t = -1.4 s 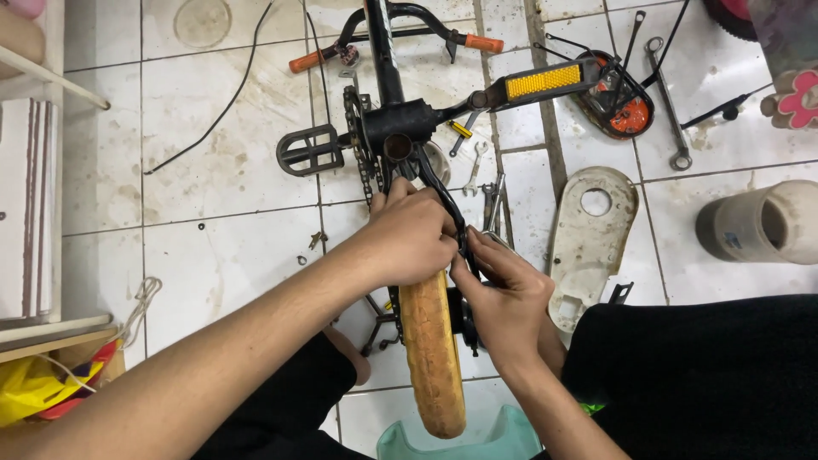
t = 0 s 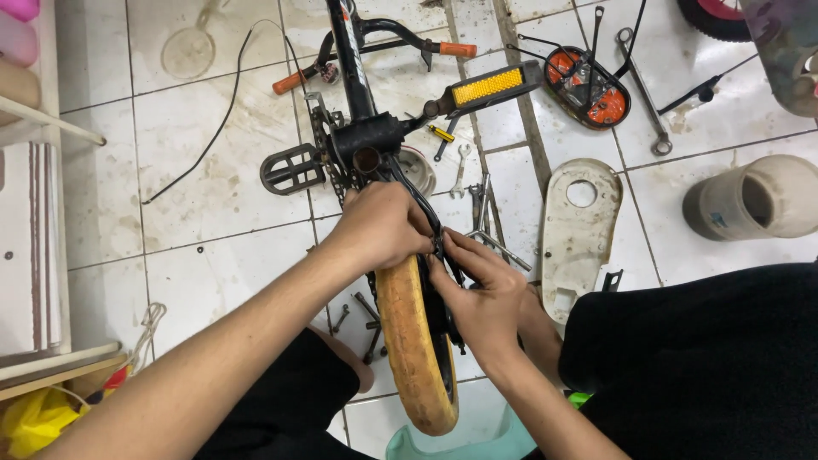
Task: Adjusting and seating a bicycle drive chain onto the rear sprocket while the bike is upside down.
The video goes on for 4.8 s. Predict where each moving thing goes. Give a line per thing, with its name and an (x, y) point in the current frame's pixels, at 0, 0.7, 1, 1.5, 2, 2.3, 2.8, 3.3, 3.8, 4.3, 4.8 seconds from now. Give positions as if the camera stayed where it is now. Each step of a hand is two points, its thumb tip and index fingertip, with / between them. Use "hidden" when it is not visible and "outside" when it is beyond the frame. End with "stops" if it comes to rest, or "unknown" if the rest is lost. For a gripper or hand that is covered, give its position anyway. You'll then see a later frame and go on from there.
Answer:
left hand: (426, 240)/(427, 235) (422, 240)/(424, 236) (427, 242)/(427, 239) (422, 239)/(426, 238) (423, 240)/(426, 236) (422, 218)/(416, 226) (435, 218)/(423, 252) (432, 229)/(416, 262) (435, 220)/(421, 240) (440, 215)/(420, 261) (441, 212)/(421, 265)

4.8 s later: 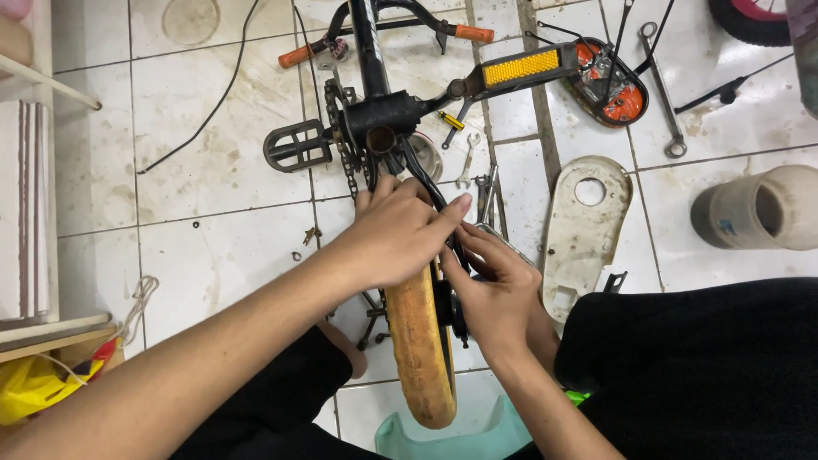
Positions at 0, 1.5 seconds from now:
left hand: (459, 205)/(431, 258) (438, 231)/(443, 231)

